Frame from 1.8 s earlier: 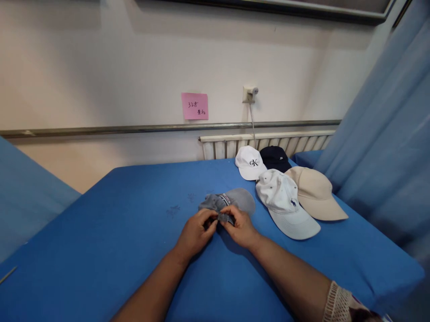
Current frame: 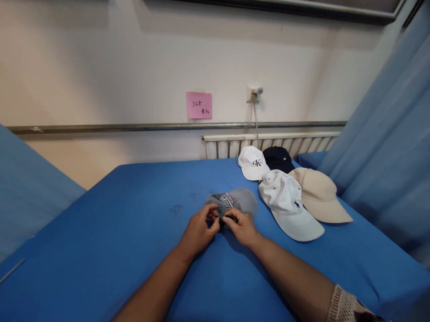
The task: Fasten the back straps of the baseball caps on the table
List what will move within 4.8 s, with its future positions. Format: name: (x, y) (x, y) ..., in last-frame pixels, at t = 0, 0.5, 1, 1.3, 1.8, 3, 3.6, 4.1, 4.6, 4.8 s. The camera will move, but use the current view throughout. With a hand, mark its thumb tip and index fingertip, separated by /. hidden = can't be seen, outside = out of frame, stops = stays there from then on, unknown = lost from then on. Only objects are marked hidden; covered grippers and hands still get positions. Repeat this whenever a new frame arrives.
gray denim baseball cap: (230, 202) (231, 201) (230, 203) (230, 203) (230, 204) (227, 204) (218, 216) (223, 196) (203, 195) (172, 191)
left hand: (218, 219)/(220, 208) (218, 220)/(222, 220) (216, 214)/(216, 218) (218, 218)/(220, 211) (213, 213)/(213, 216) (218, 221)/(224, 216) (194, 206)/(193, 207) (214, 217)/(216, 210) (199, 202)/(196, 194) (156, 195)/(151, 185)
right hand: (224, 218)/(223, 221) (223, 219)/(222, 221) (224, 220)/(222, 220) (224, 220)/(222, 220) (224, 223)/(221, 223) (224, 222)/(224, 215) (240, 203)/(244, 194) (245, 199)/(244, 197) (220, 221)/(218, 220) (224, 217)/(225, 217)

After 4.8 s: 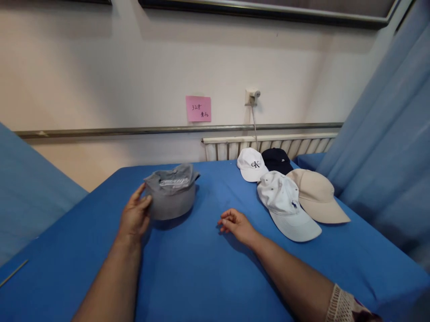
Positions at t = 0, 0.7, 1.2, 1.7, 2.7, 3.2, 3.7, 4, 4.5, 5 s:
gray denim baseball cap: (171, 192) (158, 198) (152, 204) stops
pale blue baseball cap: (286, 205) (282, 201) (238, 207) (245, 208) (245, 208) (245, 209) (247, 211) stops
left hand: (156, 197)/(151, 187) (148, 200)/(143, 196) (214, 215)/(213, 212) (214, 213)/(212, 216) (220, 229)/(221, 218) (208, 207)/(210, 213) (211, 217)/(214, 210) (218, 224)/(217, 221) (210, 223)/(215, 223) (213, 225)/(217, 225)
right hand: (222, 218)/(223, 218) (272, 196)/(271, 182) (249, 200)/(245, 188) (221, 223)/(221, 218) (224, 228)/(219, 215) (225, 226)/(218, 218) (219, 225)/(219, 221) (216, 226)/(218, 221) (217, 228)/(218, 225) (217, 228)/(216, 221)

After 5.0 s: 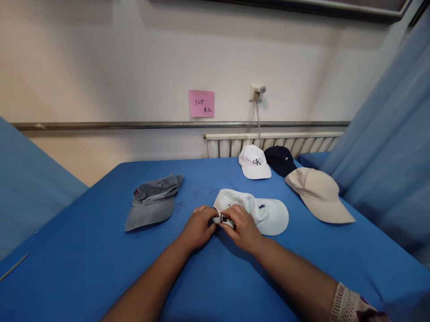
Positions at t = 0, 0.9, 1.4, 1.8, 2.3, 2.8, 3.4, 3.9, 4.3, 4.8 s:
pale blue baseball cap: (250, 210) (241, 213) (236, 197) (226, 190) (171, 165) (151, 201) stops
white CK baseball cap: (254, 162) (254, 162) (254, 162) (254, 162) (254, 162) (254, 162) (254, 160) (231, 191) (237, 199) (242, 196)
left hand: (216, 222)/(220, 223) (204, 222)/(212, 209) (196, 204)/(189, 192) (220, 209)/(215, 206) (155, 183)/(154, 179) (141, 213)/(129, 205) (225, 211)/(227, 210) (205, 194)/(212, 196) (210, 201)/(214, 198) (216, 207)/(218, 200)
right hand: (221, 225)/(220, 218) (261, 194)/(264, 190) (263, 190)/(262, 191) (240, 209)/(237, 196) (242, 206)/(242, 203) (259, 189)/(260, 187) (257, 169)/(259, 167) (260, 185)/(258, 183) (221, 237)/(211, 219) (231, 217)/(228, 211)

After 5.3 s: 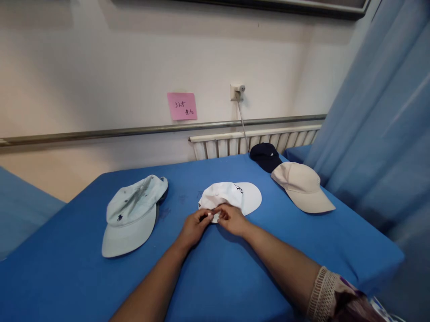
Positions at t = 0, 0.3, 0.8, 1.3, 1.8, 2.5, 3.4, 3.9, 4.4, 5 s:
white CK baseball cap: (228, 199) (228, 198) (227, 199) (228, 200) (224, 204) (225, 186) (128, 189) (127, 206) stops
beige baseball cap: (302, 186) (302, 186) (302, 186) (302, 186) (302, 186) (302, 186) (302, 186) (302, 186) (300, 184) (235, 183)
left hand: (213, 215)/(212, 219) (210, 219)/(211, 209) (206, 224)/(210, 219) (208, 224)/(214, 215) (194, 208)/(194, 204) (187, 203)/(174, 193) (114, 221)/(111, 219) (120, 236)/(114, 234) (224, 224)/(224, 224) (202, 207)/(217, 212)
right hand: (217, 220)/(213, 212) (211, 224)/(208, 216) (211, 229)/(207, 216) (212, 226)/(209, 220) (224, 210)/(224, 200) (253, 186)/(248, 186) (216, 223)/(217, 223) (283, 194)/(283, 195) (314, 203)/(321, 199) (266, 203)/(266, 196)

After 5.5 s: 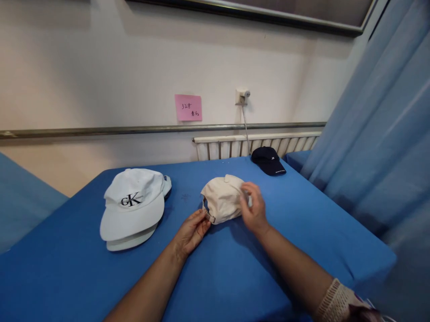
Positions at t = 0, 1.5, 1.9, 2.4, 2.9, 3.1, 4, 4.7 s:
beige baseball cap: (224, 198) (232, 200) (232, 199) (232, 200) (232, 199) (232, 199) (226, 207) (227, 180)
left hand: (208, 211)/(207, 210) (219, 224)/(215, 224) (221, 228)/(219, 224) (214, 219)/(210, 214) (216, 222)/(212, 215) (220, 225)/(217, 222) (190, 223)/(198, 226) (186, 208)/(183, 200)
right hand: (242, 198)/(241, 187) (225, 223)/(214, 214) (226, 224)/(216, 215) (220, 225)/(212, 215) (224, 218)/(216, 213) (225, 218)/(216, 211) (230, 214)/(226, 209) (252, 190)/(254, 190)

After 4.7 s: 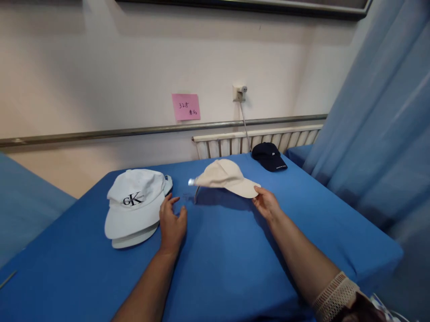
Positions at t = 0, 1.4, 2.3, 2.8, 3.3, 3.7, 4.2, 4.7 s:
beige baseball cap: (226, 178) (133, 198) stops
navy baseball cap: (268, 157) (268, 157) (266, 155) (220, 192) (221, 196) (227, 197) stops
right hand: (251, 187)/(253, 188) (253, 189)/(255, 186) (275, 166)/(279, 165) (253, 188)/(253, 185) (208, 235)/(198, 223) (223, 219)/(215, 204) (224, 219)/(215, 207) (224, 221)/(215, 212)

